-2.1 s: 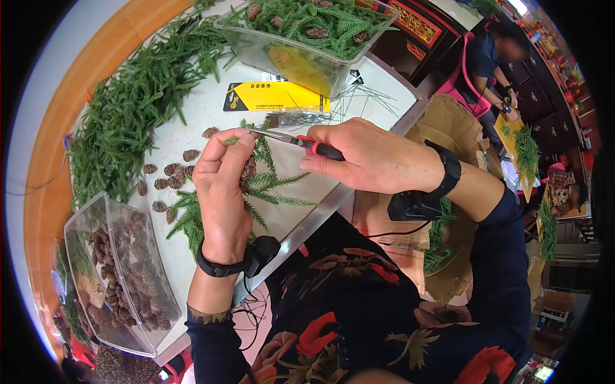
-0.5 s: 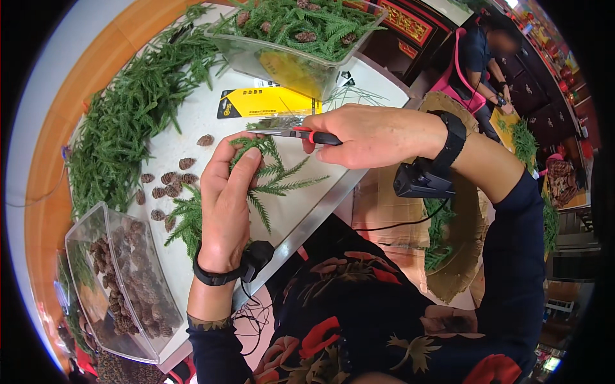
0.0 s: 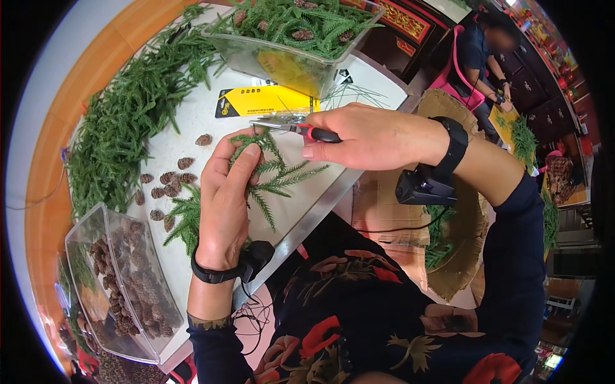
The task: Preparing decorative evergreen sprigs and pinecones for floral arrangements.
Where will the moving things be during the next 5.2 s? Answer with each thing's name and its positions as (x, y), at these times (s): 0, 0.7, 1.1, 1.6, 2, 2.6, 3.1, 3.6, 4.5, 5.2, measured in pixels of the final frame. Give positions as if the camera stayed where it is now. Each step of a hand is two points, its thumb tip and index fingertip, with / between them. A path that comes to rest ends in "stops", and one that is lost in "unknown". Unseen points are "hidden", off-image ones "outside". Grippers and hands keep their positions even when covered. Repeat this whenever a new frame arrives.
red and black needle-nose pliers: (300, 129) (301, 126) (298, 134) (301, 131) outside (290, 161) (272, 175) (278, 178) stops
evergreen sprig with pinecone attached: (264, 168) (260, 161) (260, 161) (248, 151) outside hidden hidden hidden hidden hidden
small brown pinecone: (146, 179) (146, 179) (146, 179) (146, 179) (146, 179) (146, 179) (146, 179) (146, 179) (146, 179) (177, 141)
left hand: (254, 148)/(260, 135) (261, 151)/(257, 135) (267, 155)/(258, 137) (256, 154)/(235, 125) (211, 142)/(186, 110) (73, 196)/(80, 147) (49, 241)/(46, 183) (46, 255)/(45, 189) (70, 180)/(77, 155) (162, 152)/(167, 136)
right hand: (309, 156)/(325, 145) (305, 153)/(323, 143) (306, 160)/(322, 142) (302, 150)/(315, 139) outside (303, 171)/(303, 148) (282, 191)/(278, 165) (271, 122)/(271, 119) (207, 130)/(209, 119) (173, 152)/(159, 140)

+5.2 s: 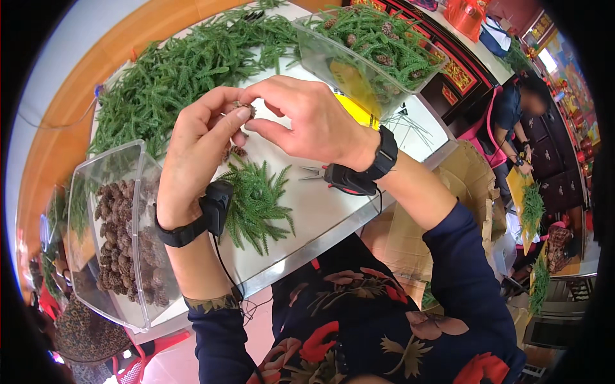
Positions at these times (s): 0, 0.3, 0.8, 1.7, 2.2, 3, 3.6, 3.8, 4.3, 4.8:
small brown pinecone: (244, 111) (226, 94) (184, 95) (177, 99) (176, 104) (164, 116) (179, 110) (182, 115) (193, 120) (191, 116)
thin floral wire: hidden (234, 76) (217, 80) (189, 87) (186, 91) (178, 94) (190, 85) (186, 87) (202, 86) (190, 89)
left hand: (244, 111)/(251, 99) (214, 92)/(225, 67) (162, 96)/(179, 69) (162, 98)/(163, 81) (151, 99)/(158, 85) (140, 104)/(148, 93) (151, 103)/(165, 85) (151, 104)/(166, 87) (168, 99)/(179, 101) (171, 96)/(178, 99)
right hand: (257, 116)/(248, 98) (265, 82)/(244, 64) (214, 60)/(202, 49) (205, 86)/(199, 78) (198, 88)/(196, 77) (193, 89)/(191, 85) (204, 79)/(200, 76) (204, 79)/(200, 75) (209, 76)/(204, 70) (204, 85)/(200, 82)

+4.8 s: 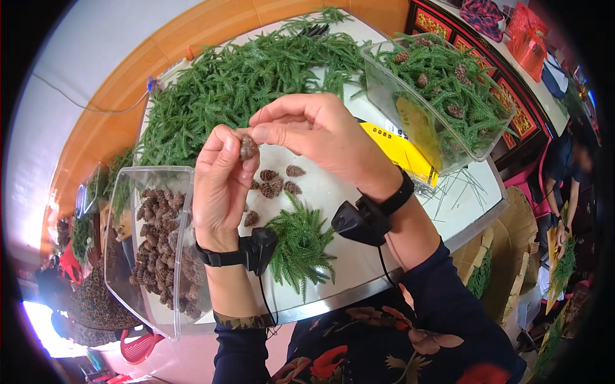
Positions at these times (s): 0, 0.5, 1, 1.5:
small brown pinecone: (247, 148) (264, 152) (258, 148) hidden
thin floral wire: (247, 131) (251, 133) (259, 116) hidden
left hand: (226, 136)/(233, 139) (250, 136)/(245, 130) (248, 138)/(266, 143) (246, 138)/(256, 141)
right hand: (263, 131)/(258, 123) (258, 130)/(254, 130) (258, 123)/(259, 127) (262, 135)/(269, 133)

